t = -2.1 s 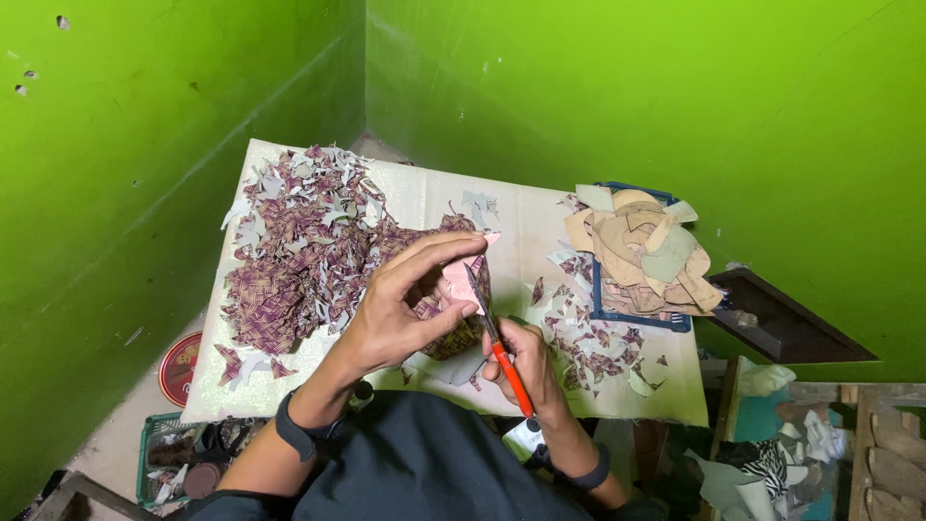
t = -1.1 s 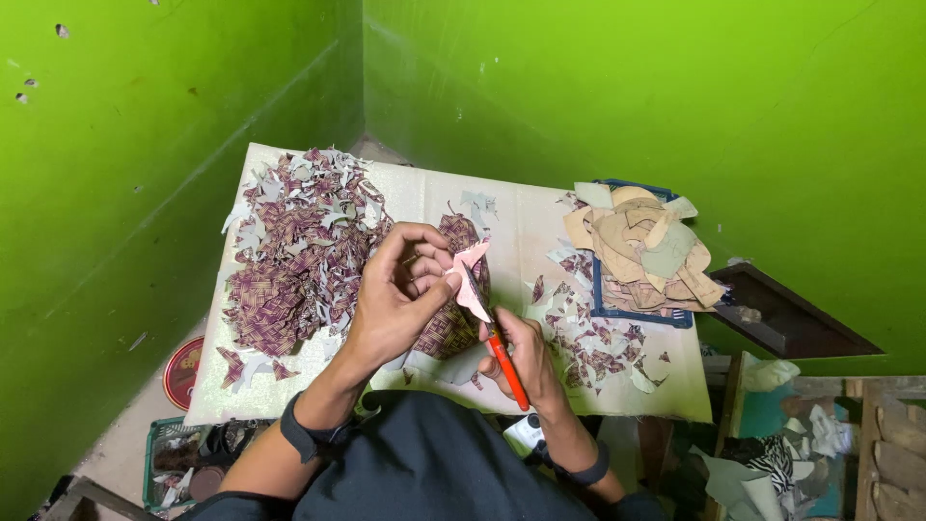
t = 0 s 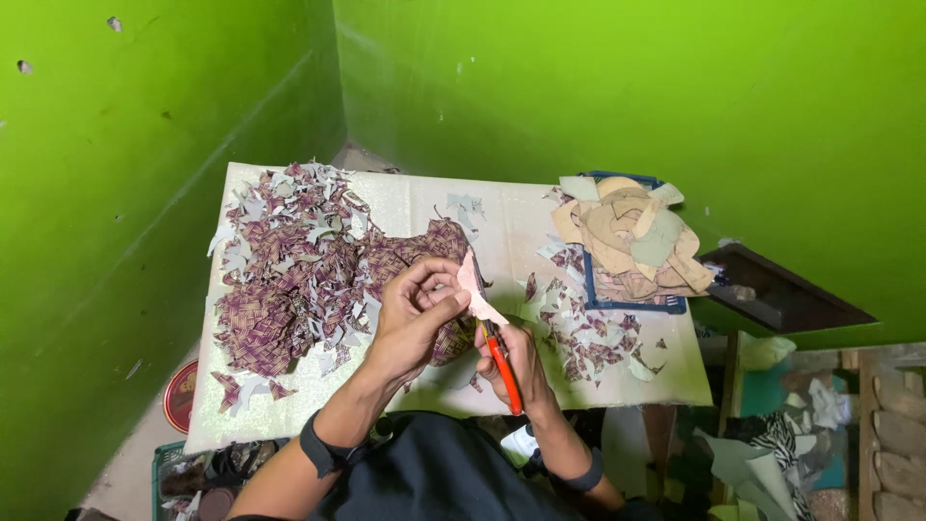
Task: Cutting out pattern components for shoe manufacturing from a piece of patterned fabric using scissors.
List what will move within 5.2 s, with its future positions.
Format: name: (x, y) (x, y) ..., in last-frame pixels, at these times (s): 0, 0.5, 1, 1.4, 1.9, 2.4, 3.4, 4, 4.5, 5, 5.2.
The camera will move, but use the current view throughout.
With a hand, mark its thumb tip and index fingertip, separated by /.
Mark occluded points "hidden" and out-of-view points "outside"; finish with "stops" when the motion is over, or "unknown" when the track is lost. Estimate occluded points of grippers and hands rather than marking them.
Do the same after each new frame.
scissors with orange and yellow handles: (491, 336) (512, 330) (541, 317) (542, 343) (538, 341) (545, 350) stops
small pink pattern template: (475, 291) (508, 294) (498, 300) (520, 312) (556, 307) (542, 316) (314, 314) (234, 303) (237, 298) (333, 290) (401, 306)
small cut piece of patterned fabric: hidden (522, 305) hidden hidden hidden hidden (304, 316) (204, 321) (172, 328) hidden hidden
left hand: (466, 296)/(462, 274) (497, 294)/(495, 277) (493, 305)/(491, 291) (520, 316)/(515, 306) (559, 308)/(549, 302) (552, 317)/(535, 314) (305, 311)/(297, 313) (206, 327)/(202, 323) (178, 330)/(168, 317) (212, 296)/(211, 289) (292, 311)/(290, 301)
right hand: (476, 367)/(482, 343) (498, 344)/(505, 351) (539, 332)/(552, 321) (552, 360)/(558, 348) (556, 353)/(558, 352) (567, 334)/(550, 317) (331, 318)/(328, 314) (239, 309)/(243, 306) (238, 308)/(244, 305) (330, 297)/(335, 291) (395, 309)/(398, 305)

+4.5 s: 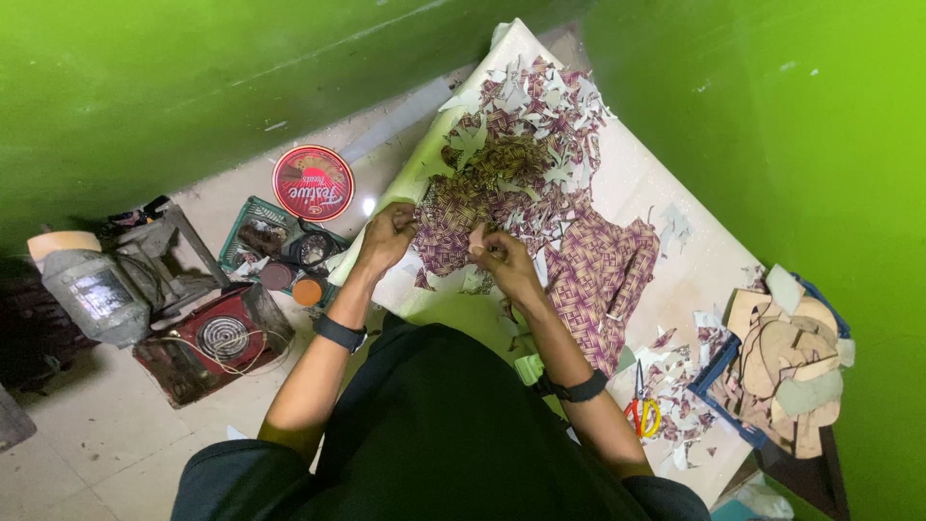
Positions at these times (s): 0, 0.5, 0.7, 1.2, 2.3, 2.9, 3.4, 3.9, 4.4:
small pink pattern template: (477, 239) (560, 296) (591, 336) (596, 369) outside (657, 357) (636, 307) (736, 349) (757, 385)
purple and tan patterned fabric sheet: (596, 282) (596, 282) (596, 282) (579, 296) (825, 263) (638, 262) (619, 272) (634, 272) (647, 289)
left hand: (413, 226)/(411, 208) (476, 241)/(478, 233) (516, 287)/(516, 273) (571, 341)/(553, 301) outside (615, 324)/(608, 327) (623, 346)/(625, 348) (579, 291)/(584, 277) (608, 273)/(638, 273)
right hand: (475, 251)/(478, 247) (556, 301)/(560, 296) (585, 336)/(588, 332) (595, 375)/(595, 376) outside (654, 365)/(652, 362) (633, 316)/(635, 310) (725, 353)/(725, 349) (752, 388)/(753, 385)

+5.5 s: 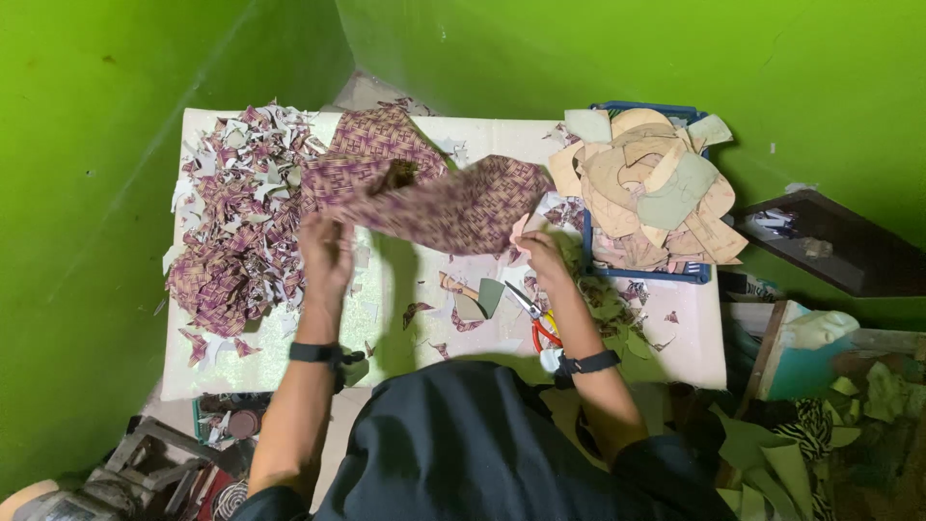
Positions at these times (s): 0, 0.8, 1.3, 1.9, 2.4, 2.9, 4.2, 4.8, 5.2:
small pink pattern template: (519, 232) (496, 199) (516, 154) (497, 266) (463, 290) (465, 263) (449, 259) (441, 258) (444, 229)
purple and tan patterned fabric sheet: (427, 188) (403, 185) (409, 161) (444, 154) (443, 189) (439, 182) (459, 176) stops
left hand: (322, 215)/(319, 216) (412, 242)/(422, 251) (394, 139)/(403, 145) (366, 197)/(366, 181) (388, 265)/(397, 264) (420, 264)/(430, 254) (415, 237)/(436, 237) (410, 232)/(439, 241) (402, 233)/(427, 237)
right hand: (518, 239)/(519, 238) (493, 212)/(495, 207) (517, 172)/(516, 165) (497, 279)/(496, 276) (467, 304)/(467, 302) (473, 276)/(467, 263) (459, 247)/(457, 230) (441, 242)/(438, 214) (461, 239)/(467, 233)

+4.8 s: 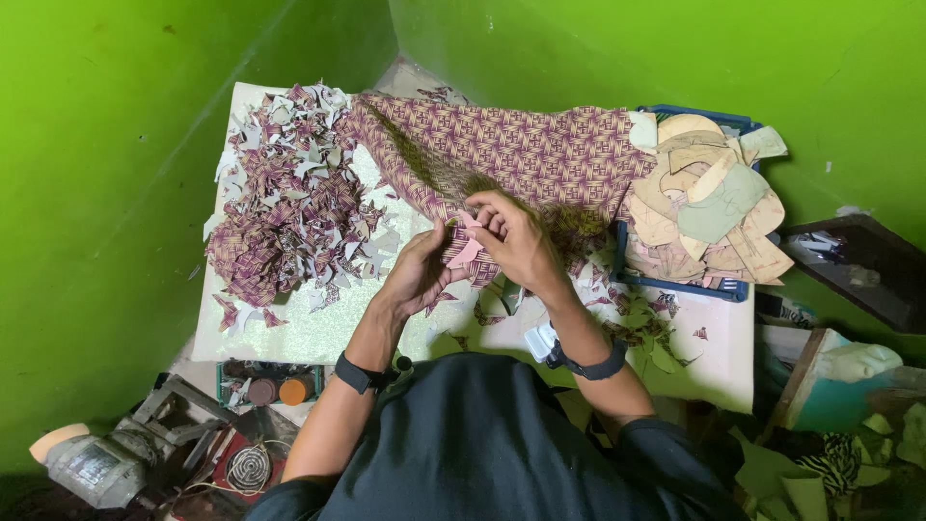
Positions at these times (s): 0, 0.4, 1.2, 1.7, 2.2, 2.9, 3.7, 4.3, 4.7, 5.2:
scissors with orange and yellow handles: (581, 328) (581, 328) (581, 328) (581, 328) (581, 328) (581, 328) (581, 328) (581, 328) (568, 314) (571, 312)
small pink pattern template: (469, 246) (473, 217) (465, 239) (454, 223) (461, 221) (463, 227) (466, 232) (461, 228) stops
purple and tan patterned fabric sheet: (489, 162) (485, 162) (486, 161) (479, 163) (481, 163) (482, 164) (485, 162) (501, 161) (513, 162) (508, 165)
left hand: (439, 218)/(467, 229) (430, 218)/(455, 224) (440, 221)/(457, 233) (453, 222)/(455, 216) (462, 223)/(460, 216) (454, 231)/(459, 229) (469, 236)/(470, 220) (467, 233)/(461, 217) (472, 233)/(465, 215) (466, 229)/(458, 214)
right hand: (469, 229)/(469, 201) (489, 228)/(496, 222) (477, 236)/(487, 221) (482, 241)/(500, 241) (480, 224)/(482, 210) (482, 226)/(483, 219) (485, 228)/(489, 224) (530, 256)/(535, 250) (561, 327)/(571, 321) (568, 333)/(586, 320)

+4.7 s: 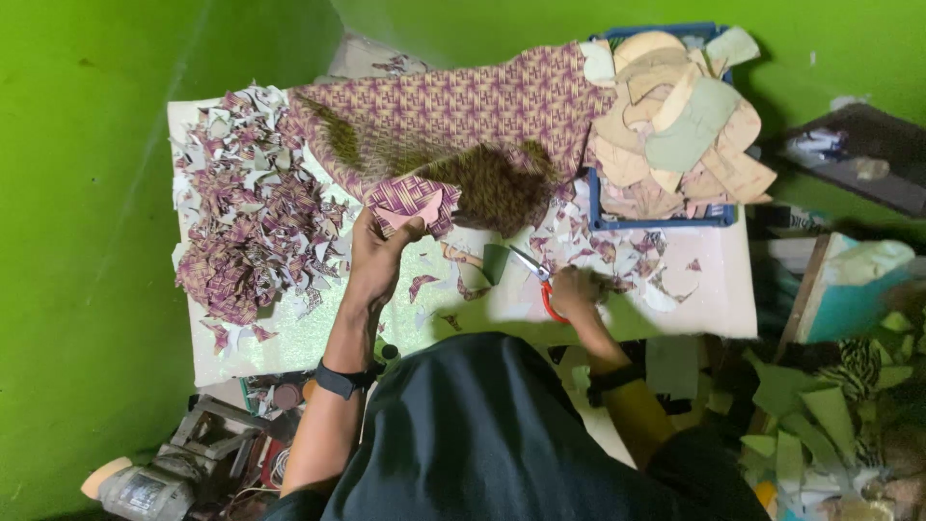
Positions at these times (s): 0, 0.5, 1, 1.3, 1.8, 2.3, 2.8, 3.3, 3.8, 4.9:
scissors with orange and yellow handles: (547, 279) (546, 279) (476, 310) (376, 330) (307, 319) (323, 298) (292, 309) (306, 310) (315, 310) (332, 300)
small pink pattern template: (412, 214) (403, 212) (386, 201) (370, 196) (362, 197) (370, 199) (369, 192) (365, 191) (372, 196) (369, 201)
purple and tan patterned fabric sheet: (446, 136) (439, 140) (411, 140) (392, 146) (374, 147) (371, 142) stops
left hand: (418, 220)/(408, 202) (408, 218)/(397, 204) (389, 206)/(379, 192) (373, 203)/(360, 191) (362, 203)/(354, 191) (370, 205)/(362, 195) (369, 198)/(357, 189) (364, 197)/(354, 186) (367, 205)/(355, 191) (367, 210)/(353, 192)
right hand: (549, 290)/(559, 283) (555, 296)/(571, 280) (497, 307)/(492, 295) (436, 333)/(422, 308) (396, 307)/(384, 288) (400, 294)/(394, 277) (380, 301)/(387, 287) (386, 279)/(397, 298) (403, 276)/(399, 290) (420, 271)/(402, 286)

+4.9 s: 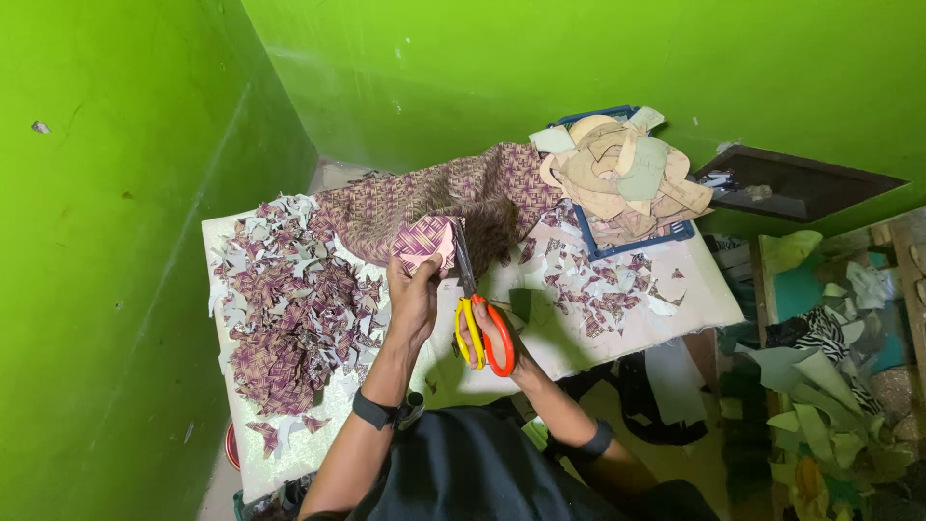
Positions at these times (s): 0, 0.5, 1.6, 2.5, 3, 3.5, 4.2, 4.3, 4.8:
scissors with orange and yellow handles: (472, 298) (477, 299) (481, 305) (481, 309) (486, 307) (511, 303) (559, 278) (558, 276) (610, 264)
small pink pattern template: (435, 252) (437, 254) (439, 262) (439, 269) (442, 270) (451, 263) (484, 254) (480, 255) (496, 263)
purple and tan patterned fabric sheet: (437, 203) (436, 203) (435, 205) (442, 207) (445, 207) (452, 196) (487, 185) (489, 183) (506, 177)
left hand: (436, 259)/(420, 248) (436, 259)/(422, 242) (439, 268)/(430, 250) (437, 274)/(427, 258) (438, 275)/(427, 261) (449, 269)/(440, 250) (485, 258)/(472, 241) (482, 257)/(468, 237) (494, 265)/(481, 244)
right hand: (483, 304)/(464, 325) (487, 303)/(473, 325) (493, 313)/(478, 334) (496, 314)/(477, 340) (498, 312)/(483, 337) (523, 314)/(519, 342) (572, 282)/(569, 308) (575, 280)/(574, 306) (657, 258)/(621, 287)

